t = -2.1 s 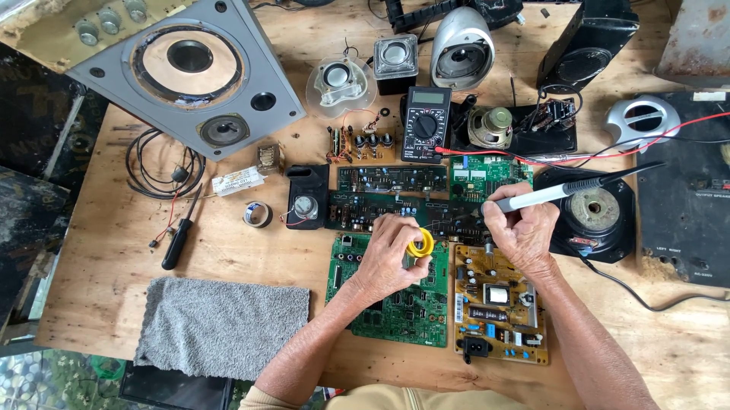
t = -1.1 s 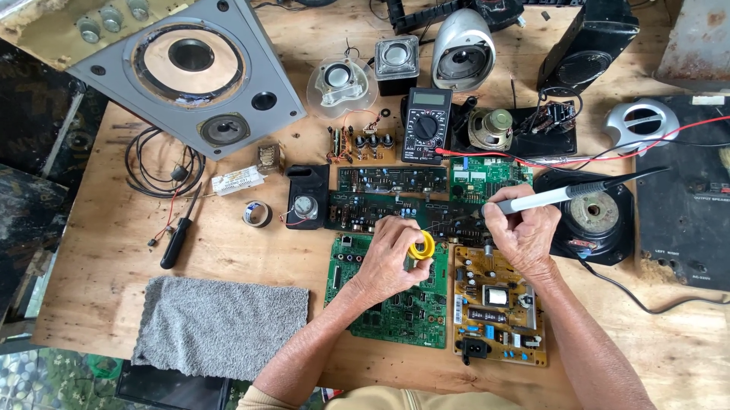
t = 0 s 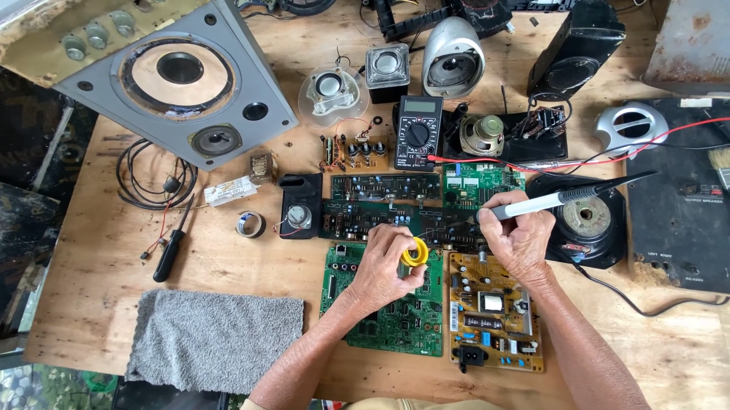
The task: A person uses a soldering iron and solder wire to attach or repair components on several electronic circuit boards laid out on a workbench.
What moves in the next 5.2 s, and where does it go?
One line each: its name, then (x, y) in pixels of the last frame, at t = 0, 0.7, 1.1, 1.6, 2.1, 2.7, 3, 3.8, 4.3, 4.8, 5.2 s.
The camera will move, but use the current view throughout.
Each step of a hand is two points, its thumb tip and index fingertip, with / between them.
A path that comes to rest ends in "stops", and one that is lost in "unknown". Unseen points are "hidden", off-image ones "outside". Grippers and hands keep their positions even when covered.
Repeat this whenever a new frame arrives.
white and gray soldering iron: (532, 205) (528, 209) (528, 209) (519, 213) (520, 213) (516, 215) (521, 214) (517, 214) (552, 202) (528, 203) (513, 208)
solder wire dispenser with yellow rim: (414, 253) (413, 253) (413, 252) (414, 253) (414, 252) (414, 253) (413, 253) (414, 253) (415, 257) (418, 261) (428, 265)
left hand: (418, 264)/(412, 251) (417, 264)/(411, 250) (417, 265)/(411, 250) (417, 265)/(412, 251) (418, 263)/(412, 250) (417, 264)/(413, 252) (417, 264)/(413, 253) (417, 265)/(413, 252) (419, 271)/(413, 252) (420, 275)/(417, 253) (429, 278)/(430, 258)
right hand: (482, 207)/(486, 207) (479, 209)/(485, 209) (477, 207)/(483, 207) (472, 212)/(478, 210) (472, 211)/(480, 211) (467, 214)/(475, 211) (471, 212)/(479, 210) (469, 212)/(476, 212) (495, 202)/(500, 200) (484, 214)/(487, 210) (480, 215)/(486, 214)

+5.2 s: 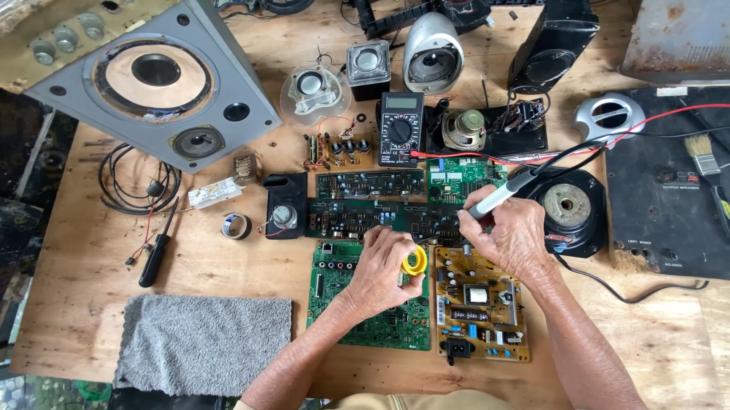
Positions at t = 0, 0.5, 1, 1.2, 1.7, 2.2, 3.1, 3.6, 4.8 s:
solder wire dispenser with yellow rim: (413, 261) (430, 260) stops
left hand: (414, 273)/(413, 253) (427, 269)/(434, 248) (427, 270)/(433, 249) (428, 271)/(432, 251) stops
right hand: (461, 209)/(467, 208) (464, 212)/(470, 211) (462, 214)/(473, 215) (459, 213)/(478, 219) (457, 212)/(478, 222) (455, 212)/(478, 220) (461, 214)/(471, 212) (456, 211)/(477, 221) (456, 214)/(476, 226)

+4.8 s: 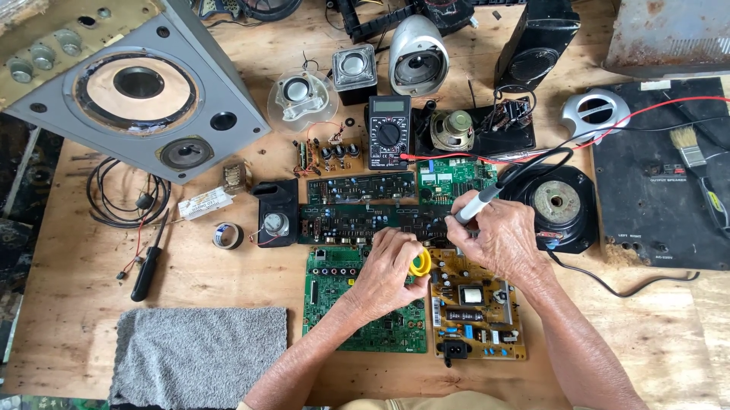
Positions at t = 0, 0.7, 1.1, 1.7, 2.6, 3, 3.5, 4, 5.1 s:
white and gray soldering iron: (472, 207) (472, 208) (471, 208) (471, 208) (526, 191) (548, 177) (556, 183) (557, 186) (561, 153)
solder wire dispenser with yellow rim: (420, 262) (418, 263) (418, 263) (418, 263) (417, 261) (416, 260) (415, 260) (408, 252) (358, 219)
left hand: (420, 275)/(419, 254) (418, 275)/(417, 253) (418, 275)/(418, 254) (417, 275)/(418, 256) (417, 273)/(416, 254) (416, 271)/(414, 254) (417, 272)/(414, 256) (416, 263)/(403, 244) (370, 229)/(352, 214)
right hand: (445, 215)/(466, 227) (444, 216)/(465, 227) (445, 218)/(464, 226) (447, 216)/(460, 220) (480, 201)/(483, 199) (490, 193)/(492, 191) (489, 196)/(490, 193) (495, 200)/(490, 197) (528, 147)/(504, 153)

